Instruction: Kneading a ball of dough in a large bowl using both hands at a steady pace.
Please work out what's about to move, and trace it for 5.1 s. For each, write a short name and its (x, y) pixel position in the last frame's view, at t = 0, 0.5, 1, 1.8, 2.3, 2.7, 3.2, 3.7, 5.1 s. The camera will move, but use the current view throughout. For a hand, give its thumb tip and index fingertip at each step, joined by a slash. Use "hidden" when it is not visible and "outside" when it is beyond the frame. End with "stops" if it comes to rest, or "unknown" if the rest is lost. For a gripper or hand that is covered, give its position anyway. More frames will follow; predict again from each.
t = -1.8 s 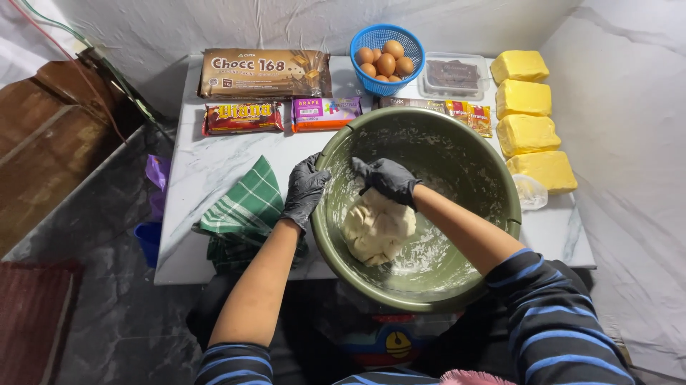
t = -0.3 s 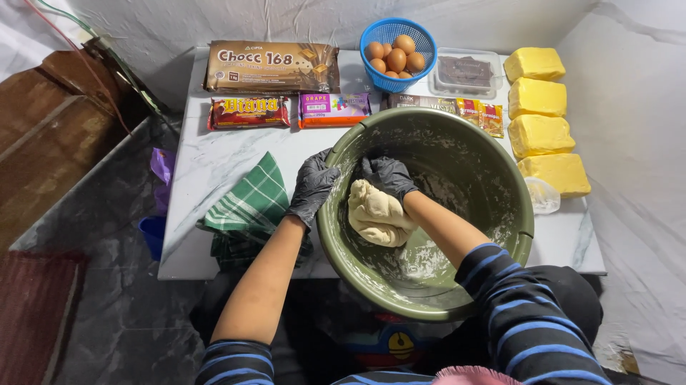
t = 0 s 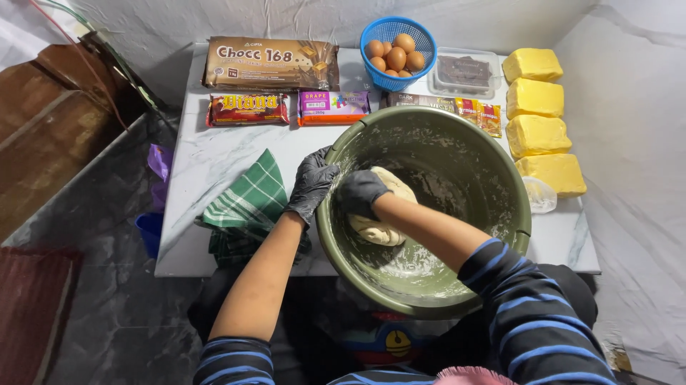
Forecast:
ball of pale dough: (382, 207) (407, 225) (387, 210) (398, 230) (408, 232) (385, 204) (389, 214) (420, 250) (393, 218)
right hand: (335, 184)/(345, 182) (393, 254)/(389, 213) (363, 195)/(374, 181) (388, 204)/(403, 202) (387, 243)/(391, 219) (355, 180)/(373, 173) (367, 200)/(387, 197) (374, 244)/(394, 235) (410, 156)/(416, 176)

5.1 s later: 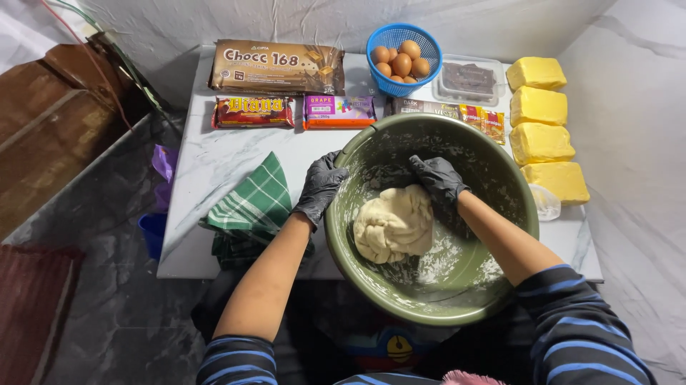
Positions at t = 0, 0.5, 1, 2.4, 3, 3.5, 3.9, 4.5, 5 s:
ball of pale dough: (393, 222) (391, 254) (384, 232) (429, 186) (419, 207) (426, 232) (418, 212) (414, 216) (405, 204)
right hand: (411, 162)/(417, 181) (372, 243)/(372, 221) (358, 197)/(362, 192) (418, 149)/(428, 148) (396, 207)/(413, 187) (408, 201)/(417, 211) (415, 178)/(411, 181) (398, 210)/(418, 177) (380, 176)/(396, 172)

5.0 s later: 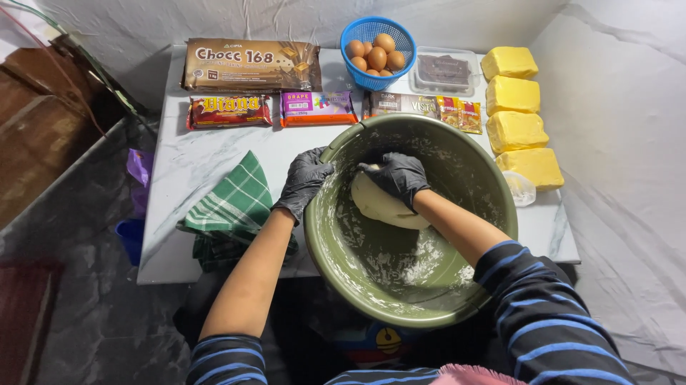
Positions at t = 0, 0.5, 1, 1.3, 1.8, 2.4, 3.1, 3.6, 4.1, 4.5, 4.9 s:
ball of pale dough: (388, 197) (386, 208) (389, 241) (381, 228) (389, 220) (361, 213) (355, 211) (357, 201) (365, 201) (368, 192) (373, 193)
right hand: (362, 170)/(378, 165) (372, 181)/(389, 192) (376, 228)/(389, 239) (358, 189)/(374, 208) (404, 160)/(411, 185) (376, 186)/(395, 197) (337, 183)/(352, 185) (346, 163)/(356, 163) (330, 196)/(349, 158) (349, 161)/(374, 159) (365, 152)/(379, 162)

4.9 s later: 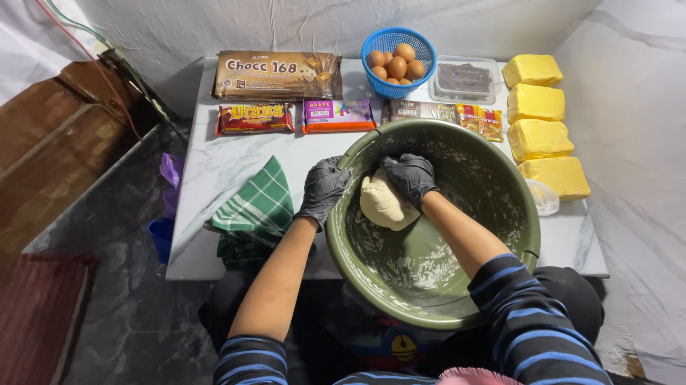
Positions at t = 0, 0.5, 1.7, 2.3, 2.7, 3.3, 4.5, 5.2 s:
ball of pale dough: (389, 198) (408, 198) (415, 188) (404, 195) (403, 184) (407, 211) (411, 227) (400, 217)
large green plastic bowl: (432, 224) (434, 226) (431, 213) (431, 213) (431, 209) (433, 220) stops
right hand: (382, 159)/(395, 168) (381, 199)/(404, 198) (415, 158)/(422, 161) (383, 186)/(400, 172) (392, 161)/(406, 158) (390, 199)/(397, 180) (396, 217)/(407, 224) (370, 187)/(389, 198)

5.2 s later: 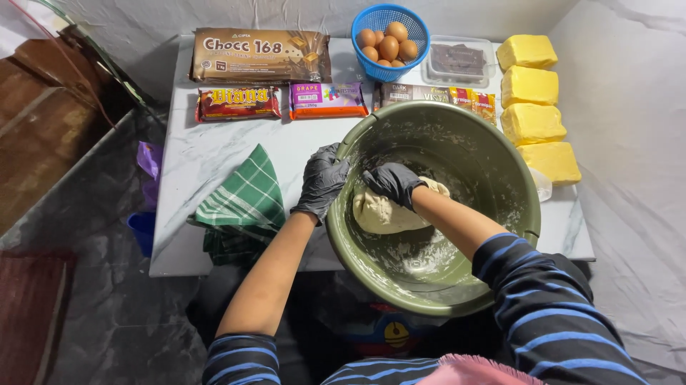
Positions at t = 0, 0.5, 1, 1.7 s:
ball of pale dough: (394, 206) (401, 203) (382, 216) (372, 202)
right hand: (364, 175)/(384, 187) (430, 154)/(433, 164) (399, 200)/(408, 211) (364, 170)/(375, 178)

